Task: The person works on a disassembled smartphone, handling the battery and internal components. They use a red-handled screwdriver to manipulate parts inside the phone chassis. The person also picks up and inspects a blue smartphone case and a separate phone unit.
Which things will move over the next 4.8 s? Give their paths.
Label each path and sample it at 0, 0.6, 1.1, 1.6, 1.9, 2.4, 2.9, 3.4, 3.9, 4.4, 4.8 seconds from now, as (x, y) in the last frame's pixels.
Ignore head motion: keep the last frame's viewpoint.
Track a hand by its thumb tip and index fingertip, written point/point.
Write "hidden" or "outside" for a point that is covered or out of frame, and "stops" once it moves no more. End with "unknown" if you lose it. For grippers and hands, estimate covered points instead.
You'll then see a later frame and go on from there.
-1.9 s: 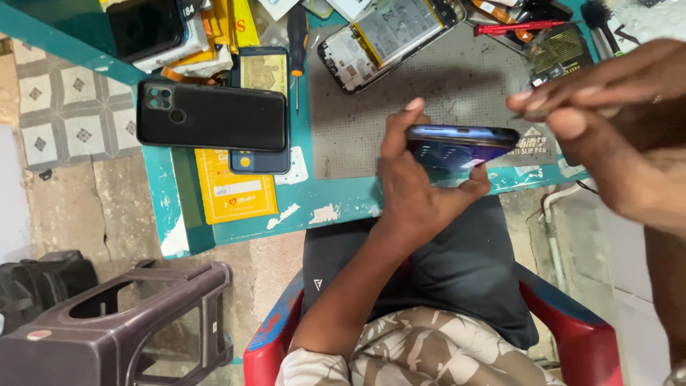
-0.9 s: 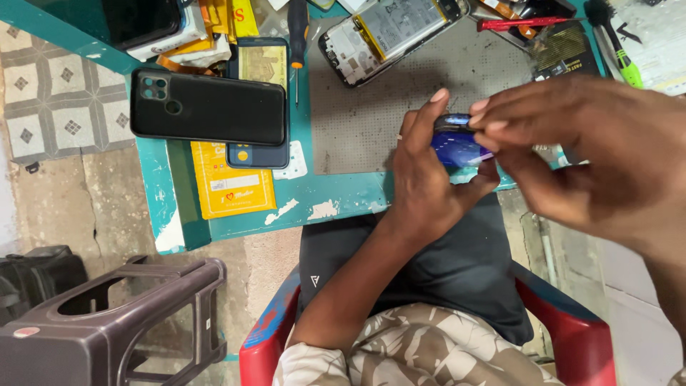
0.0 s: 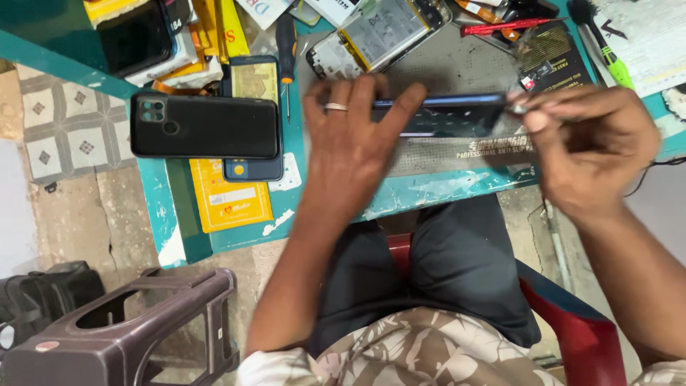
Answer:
smartphone body with yellow-edged battery: (429, 120) (421, 125) (420, 125) (415, 125) (409, 128) (407, 128) (403, 124) (410, 128) (395, 126) (405, 103) (402, 107)
blue phone back cover: (434, 101) (420, 111) (421, 110) (418, 109) (411, 117) (408, 114) (408, 110) (412, 121) (397, 121) (412, 98) (408, 103)
thin metal pry blade: (510, 106) (498, 128) (483, 123) hidden hidden hidden hidden (474, 67) (463, 82) stops
left hand: (383, 130)/(413, 85) (384, 123)/(407, 92) (381, 124)/(411, 90) (382, 127)/(410, 91) (365, 114)/(391, 72) (363, 124)/(398, 90) (371, 123)/(402, 95) (367, 122)/(404, 93) (360, 106)/(392, 66) (428, 142)/(324, 74) (445, 153)/(355, 72)
right hand: (539, 111)/(563, 110) (514, 122)/(524, 120) (501, 124)/(509, 119) (480, 136)/(493, 143) (499, 121)/(510, 116) (448, 124)/(461, 119) (431, 134)/(435, 133) (474, 76)/(477, 67) (451, 171)/(438, 125) (454, 169)/(441, 121) (455, 175)/(422, 107)

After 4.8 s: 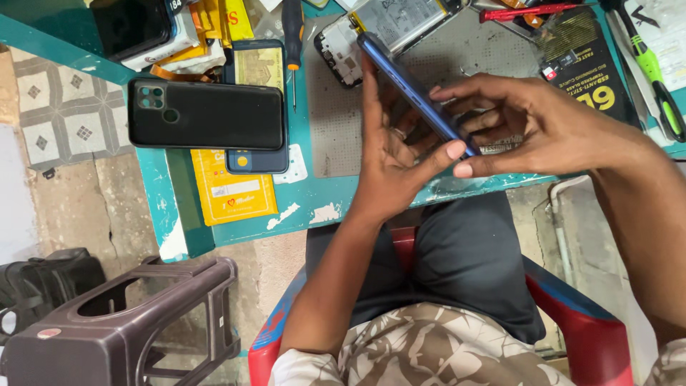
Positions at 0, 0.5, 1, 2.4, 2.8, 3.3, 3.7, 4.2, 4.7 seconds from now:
smartphone body with yellow-edged battery: (414, 101) (413, 103) (412, 107) (423, 103) (425, 103) (422, 104) (414, 108) (409, 112) (364, 119)
blue phone back cover: (420, 96) (423, 94) (424, 95) (439, 86) (440, 87) (437, 85) (420, 80) (435, 87) (486, 88)
left hand: (458, 151)/(365, 61) (456, 146)/(363, 64) (453, 145)/(362, 65) (491, 149)/(392, 83) (492, 150)/(393, 81) (493, 151)/(392, 83) (483, 149)/(372, 79) (449, 160)/(360, 72) (340, 158)/(331, 80)
right hand: (467, 174)/(435, 101) (472, 166)/(438, 102) (475, 163)/(440, 103) (452, 109)/(413, 36) (458, 108)/(417, 36) (442, 108)/(415, 47) (435, 101)/(413, 35) (457, 122)/(424, 61) (513, 104)/(472, 75)

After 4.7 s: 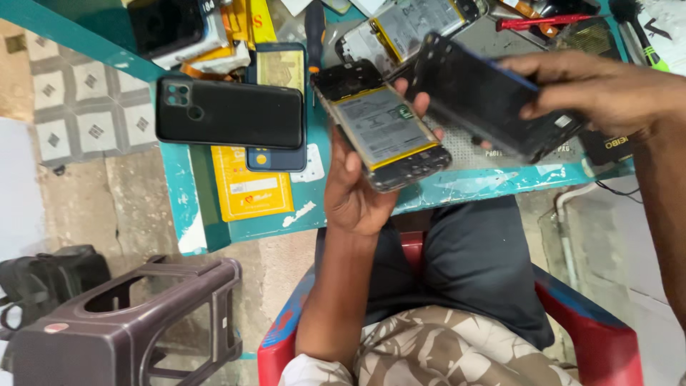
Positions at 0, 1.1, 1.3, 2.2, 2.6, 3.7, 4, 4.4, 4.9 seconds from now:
smartphone body with yellow-edged battery: (381, 124) (380, 140) (379, 147) (411, 159) (419, 151) (323, 166) (329, 176) (401, 165) (473, 152)
blue phone back cover: (495, 99) (443, 124) stops
thin metal pry blade: (491, 84) (491, 84) (491, 84) (479, 65) (478, 63) (471, 65) (496, 56) (552, 54) (644, 51)
left hand: (357, 160)/(349, 87) (335, 160)/(374, 103) (327, 164)/(382, 118) (364, 170)/(406, 132) (380, 163)/(412, 118) (286, 197)/(325, 125) (304, 178)/(336, 133) (374, 150)/(422, 134) (476, 147)/(516, 129)
right hand: (521, 115)/(482, 86) (665, 65)/(673, 59) (628, 91)/(626, 91) (498, 72)/(510, 65) (498, 70)/(502, 64) (498, 72)/(499, 69) (521, 65)/(521, 59) (532, 95)/(530, 73) (650, 64)/(662, 57)

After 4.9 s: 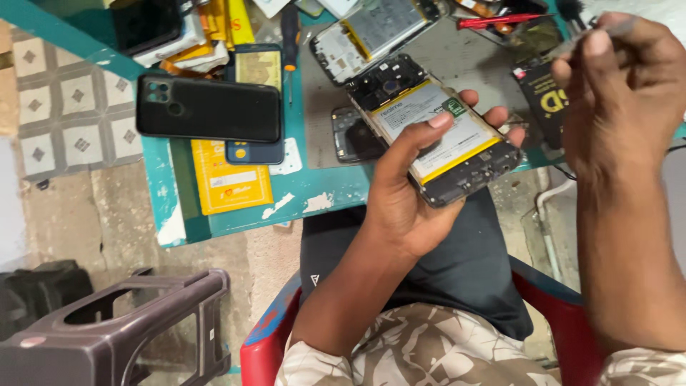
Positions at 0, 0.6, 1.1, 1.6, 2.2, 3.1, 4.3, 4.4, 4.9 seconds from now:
smartphone body with yellow-edged battery: (434, 129) (478, 139) (485, 145) (480, 144) (477, 142) (420, 132) (439, 125) (436, 121) (424, 123)
thin metal pry blade: (584, 39) (577, 194) (579, 203) (563, 185) (559, 182) (480, 95) stops
green-handled cleaning brush: (573, 13) (573, 13) (573, 13) (573, 13) (573, 13) hidden (539, 152) (544, 131) (573, 108)
left hand: (435, 121)/(472, 106) (465, 120)/(509, 115) (471, 126)/(516, 121) (471, 122)/(511, 120) (464, 125)/(506, 121) (389, 113)/(441, 104) (437, 105)/(462, 92) (436, 106)/(457, 91) (430, 109)/(453, 94)
right hand: (589, 49)/(599, 43) (569, 197)/(579, 198) (570, 202)/(593, 202) (562, 184)/(576, 200) (564, 185)/(579, 195) (601, 40)/(602, 29) (497, 174)/(547, 138) (501, 164)/(550, 130) (524, 133)/(584, 117)

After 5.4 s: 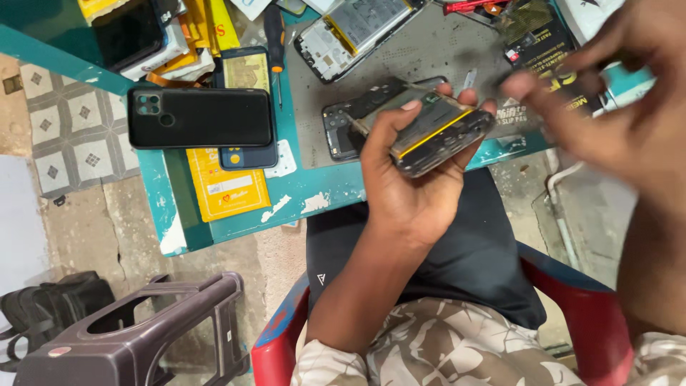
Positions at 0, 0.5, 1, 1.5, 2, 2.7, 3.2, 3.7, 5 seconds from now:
smartphone body with yellow-edged battery: (421, 127) (412, 131) (273, 187) (284, 185) (346, 155) (388, 119) (374, 107) (380, 98) (371, 103)
blue phone back cover: (343, 129) (343, 129) (384, 114) (382, 24) (382, 21) stops
green-handled cleaning brush: (563, 75) (589, 40) (605, 36) stops
red precision screwdriver: (477, 4) (477, 4) (477, 4) (477, 4) (477, 4) (477, 4) (477, 4) outside (445, 76)
left hand: (407, 107)/(446, 97) (379, 118)/(429, 106) (257, 191)/(263, 139) (279, 190)/(284, 145) (328, 179)/(347, 129) (377, 213)/(373, 162) (385, 153)/(359, 122) (393, 148)/(376, 120) (394, 147)/(383, 122)
right hand: (531, 98)/(583, 83) (563, 46)/(574, 35) (416, 149)/(401, 64) (422, 74)/outside unknown

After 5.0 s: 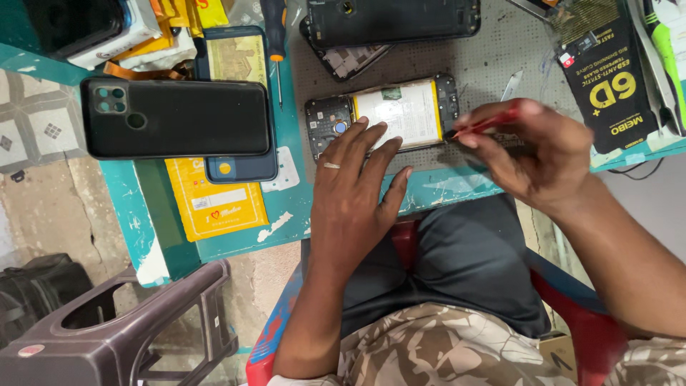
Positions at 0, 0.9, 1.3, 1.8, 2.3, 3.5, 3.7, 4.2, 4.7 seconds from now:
red precision screwdriver: (493, 121) (503, 135) (499, 124) (487, 128) (496, 122) (533, 121) (503, 128) (512, 130) (501, 126)
left hand: (406, 171)/(396, 142) (441, 167)/(434, 130) (456, 157)/(448, 118) (454, 152)/(445, 127) (455, 154)/(446, 117) (458, 148)/(442, 133) (454, 145)/(440, 128) (446, 149)/(436, 151) (458, 202)/(466, 193)
right hand: (468, 140)/(510, 99) (471, 129)/(505, 113) (490, 115)/(494, 84) (473, 124)/(484, 82) (476, 131)/(496, 78) (504, 123)/(553, 81) (494, 129)/(509, 95) (484, 123)/(507, 107) (489, 124)/(497, 106)

